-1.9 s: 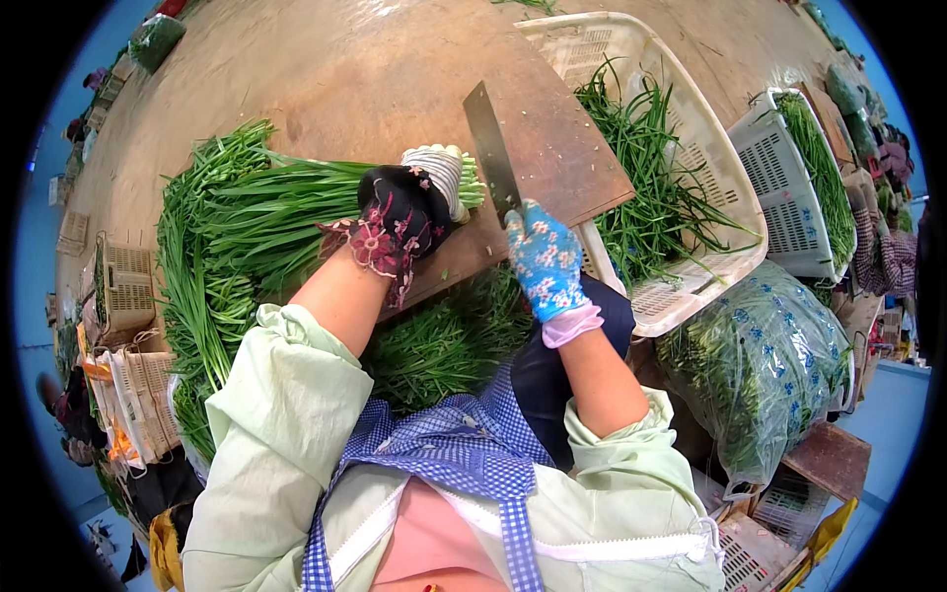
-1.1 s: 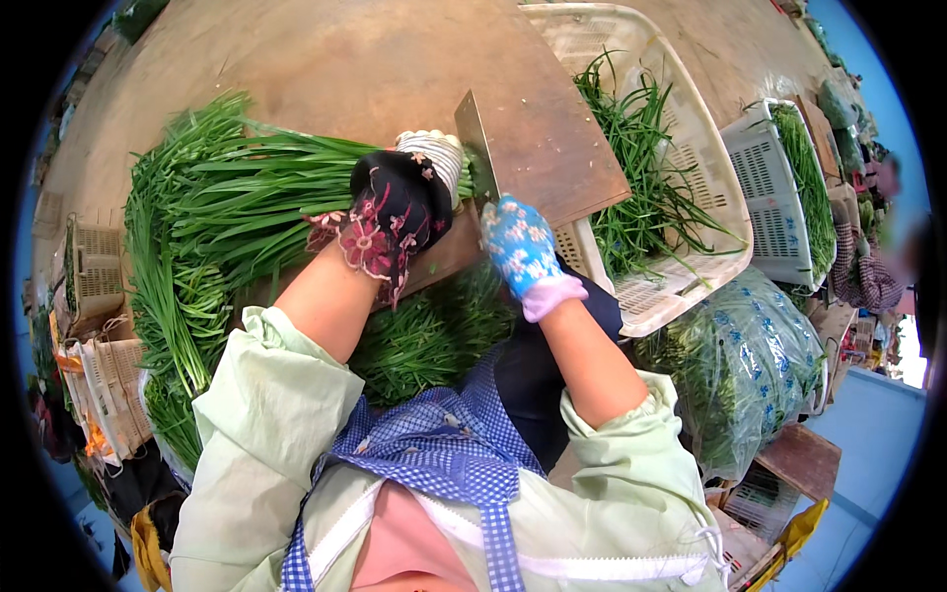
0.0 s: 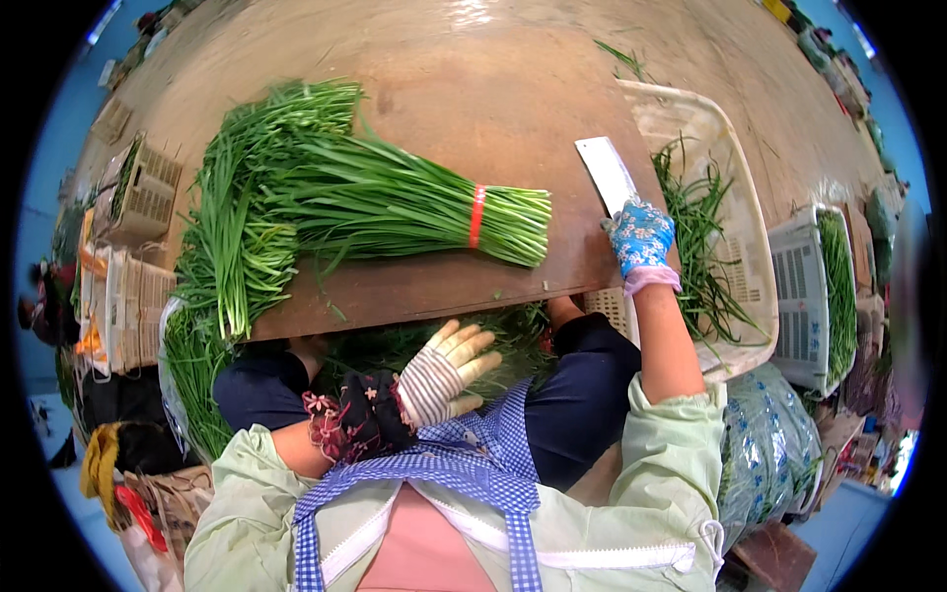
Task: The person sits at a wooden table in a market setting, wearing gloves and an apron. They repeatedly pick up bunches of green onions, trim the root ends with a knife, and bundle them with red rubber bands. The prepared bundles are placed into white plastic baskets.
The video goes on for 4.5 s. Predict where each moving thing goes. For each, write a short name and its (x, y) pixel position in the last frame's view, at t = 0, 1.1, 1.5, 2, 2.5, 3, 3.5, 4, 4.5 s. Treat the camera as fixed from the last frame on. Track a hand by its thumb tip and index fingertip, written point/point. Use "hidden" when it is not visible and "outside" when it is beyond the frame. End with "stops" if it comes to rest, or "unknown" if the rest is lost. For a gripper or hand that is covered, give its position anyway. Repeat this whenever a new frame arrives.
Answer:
green onion bundle with red band: (414, 207) (435, 302) (402, 299) (248, 294) (153, 390) outside (208, 562) (138, 470) (185, 528)
left hand: (476, 400)/(498, 356) (399, 331)/(456, 320) (416, 347)/(450, 331) (305, 346)/(330, 314) (173, 425)/(177, 398) outside (221, 578)/(204, 546) (155, 521)/(144, 466) (211, 554)/(176, 489)
right hand: (604, 225)/(628, 212) (467, 340)/(487, 316) (429, 361)/(439, 327) (310, 388)/(301, 313) (269, 377)/(260, 328) (259, 384)/(256, 373) (240, 455)/(195, 440) (125, 403)/(121, 373) (144, 474)/(141, 459)

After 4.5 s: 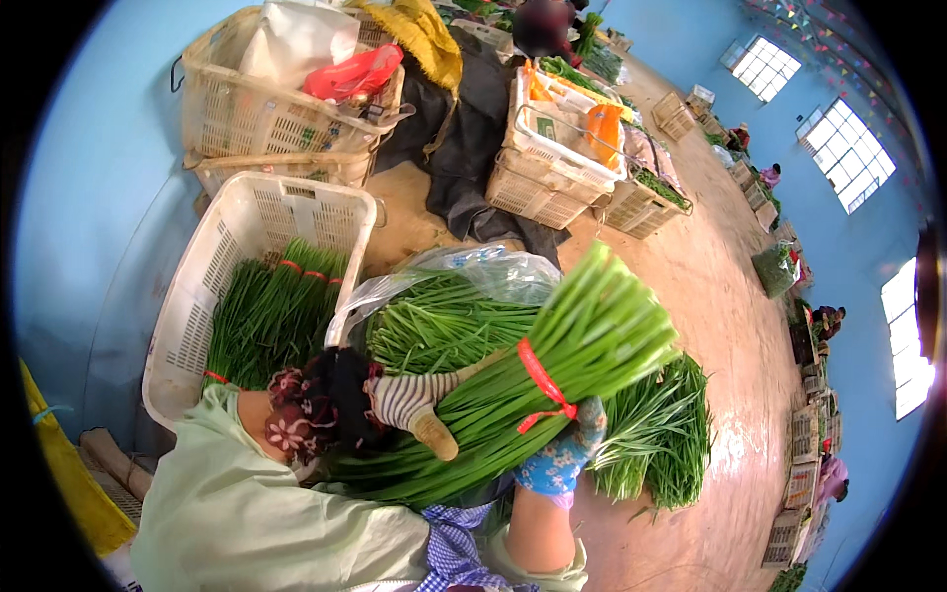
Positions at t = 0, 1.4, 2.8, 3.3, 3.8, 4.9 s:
green onion bundle with red band: (496, 407) (265, 298) (326, 300) stops
small bunch of green onions: hidden hidden (644, 438) (659, 528) (596, 543) outside
left hand: (457, 448)/(518, 377) (295, 300)/(267, 272) (413, 280)/(416, 251) (577, 505)/(588, 491) (575, 564)/(563, 572) (576, 481)/(566, 475)
right hand: (597, 407)/(587, 366) (464, 414)/(459, 404) (599, 458)/(640, 471) (625, 557)/(633, 546) (542, 572)/(574, 582) (633, 492)/(664, 490)

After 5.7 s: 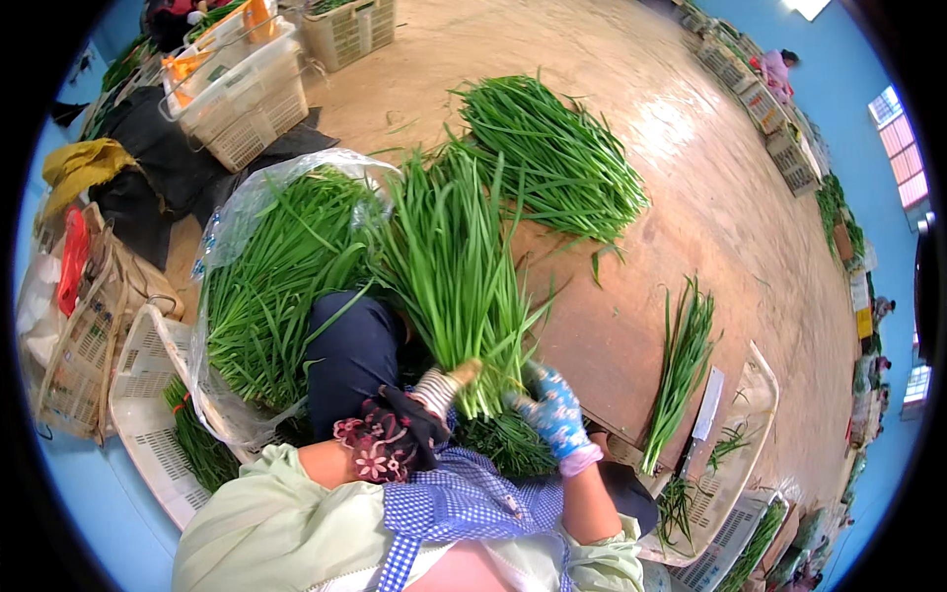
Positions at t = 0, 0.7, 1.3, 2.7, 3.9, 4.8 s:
large loose bunch of green onions: (459, 281) (418, 326) (597, 237) (415, 95) (410, 181) (396, 200)
left hand: (471, 356)/(459, 360) (423, 356)/(444, 344) (598, 326)/(621, 244) outside (344, 103)/(374, 88) (345, 120)/(359, 111)
right hand: (511, 390)/(528, 359) (443, 389)/(456, 347) (582, 339)/(629, 258) (495, 434)/(499, 415) (526, 403)/(530, 385) (523, 416)/(536, 381)

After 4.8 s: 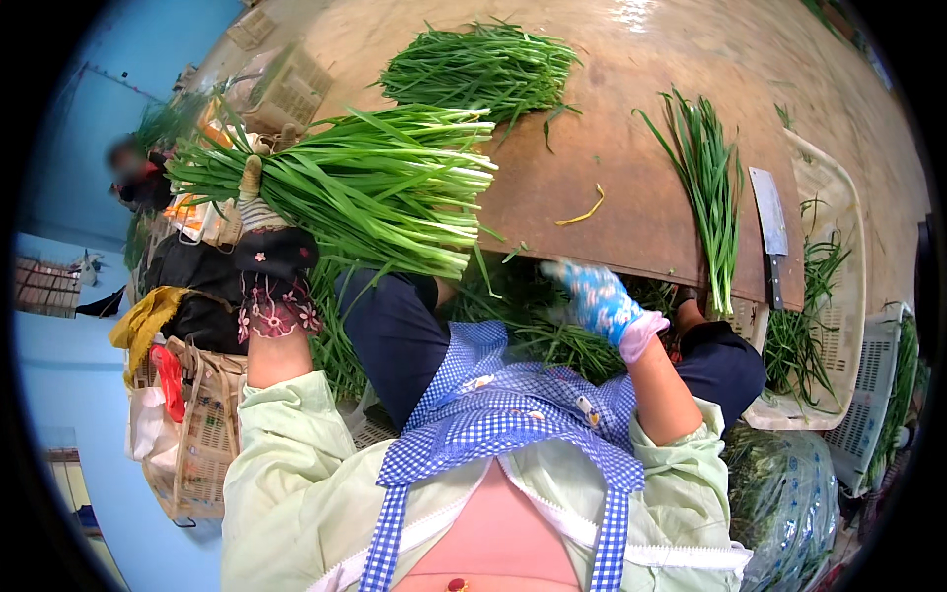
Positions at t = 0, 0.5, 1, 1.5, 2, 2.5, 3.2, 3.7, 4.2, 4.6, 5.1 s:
large loose bunch of green onions: (355, 185) (357, 198) (375, 196) (369, 196) (371, 197) (374, 204) (378, 186) (377, 199) (371, 189) (368, 189) (358, 191)
left hand: (258, 158)/(265, 148) (245, 175)/(261, 152) (265, 166)/(280, 149) (261, 177)/(276, 161) (269, 175)/(283, 161) (261, 183)/(277, 165) (276, 183)/(296, 166) (287, 188)/(308, 178) (282, 176)/(302, 166) (279, 186)/(301, 176) (273, 192)/(291, 188)
right hand: (547, 301)/(544, 262) (518, 254)/(503, 248) (480, 220)/(463, 210) (533, 259)/(531, 238) (518, 210)/(509, 207) (467, 227)/(449, 212) (480, 244)/(467, 225) (552, 286)/(538, 288) (470, 231)/(460, 235) (513, 265)/(512, 240) (514, 328)/(512, 310)

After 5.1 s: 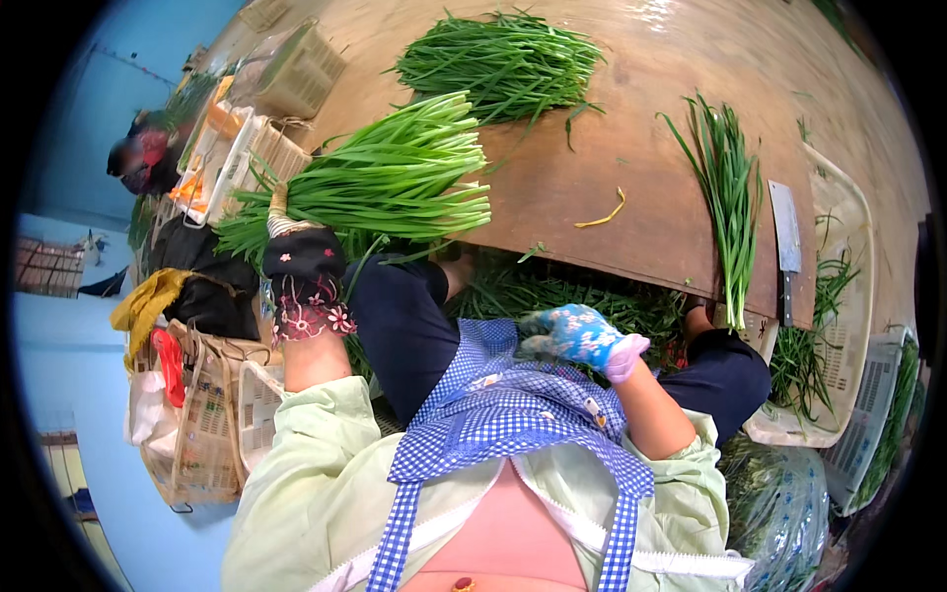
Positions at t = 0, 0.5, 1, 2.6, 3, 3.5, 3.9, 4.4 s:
large loose bunch of green onions: (370, 181) (375, 178) (395, 181) (381, 190) (375, 189) (364, 182) (333, 178) (348, 181)
left hand: (282, 180)/(300, 175) (285, 178)/(301, 173) (301, 166)/(320, 162) (296, 156)/(305, 149) (290, 160)/(299, 158) (275, 162)/(287, 155) (240, 184)/(251, 171) (260, 176)/(286, 143)
right hand: (527, 330)/(525, 311) (514, 294)/(513, 301) (481, 217)/(464, 202) (536, 287)/(543, 251) (560, 281)/(560, 278) (500, 241)/(499, 211) (615, 196)/(614, 187) (538, 176)/(532, 167)

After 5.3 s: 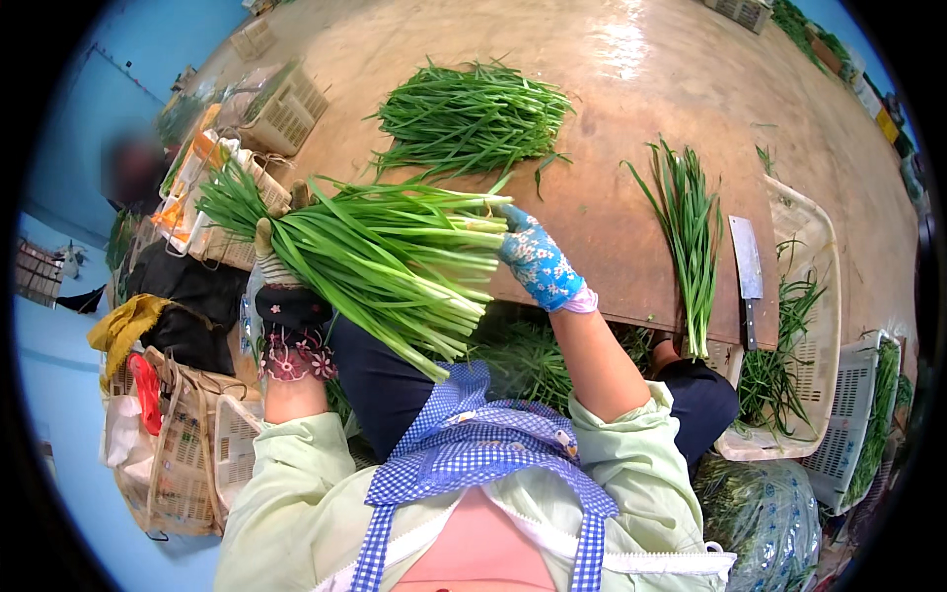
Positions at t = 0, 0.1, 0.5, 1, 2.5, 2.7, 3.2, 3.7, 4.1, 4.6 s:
large loose bunch of green onions: (363, 255) (365, 265) (382, 281) (365, 292) (349, 262) (342, 258) (338, 258) (357, 260) stops
left hand: (262, 223)/(278, 209) (265, 227)/(284, 214) (297, 240)/(317, 232) (271, 260)/(284, 244) (292, 233)/(308, 218) (264, 226)/(281, 208) (257, 225)/(272, 206) (286, 219)/(301, 200) (293, 215)/(303, 201) (287, 222)/(300, 207)
right hand: (479, 236)/(468, 207) (487, 233)/(474, 215) (527, 253)/(512, 242) (612, 305)/(604, 300) (506, 285)/(511, 284) (556, 341)/(563, 333) (514, 353)/(507, 337) (496, 294)/(499, 288) (499, 297)/(496, 279) (555, 285)/(553, 287)

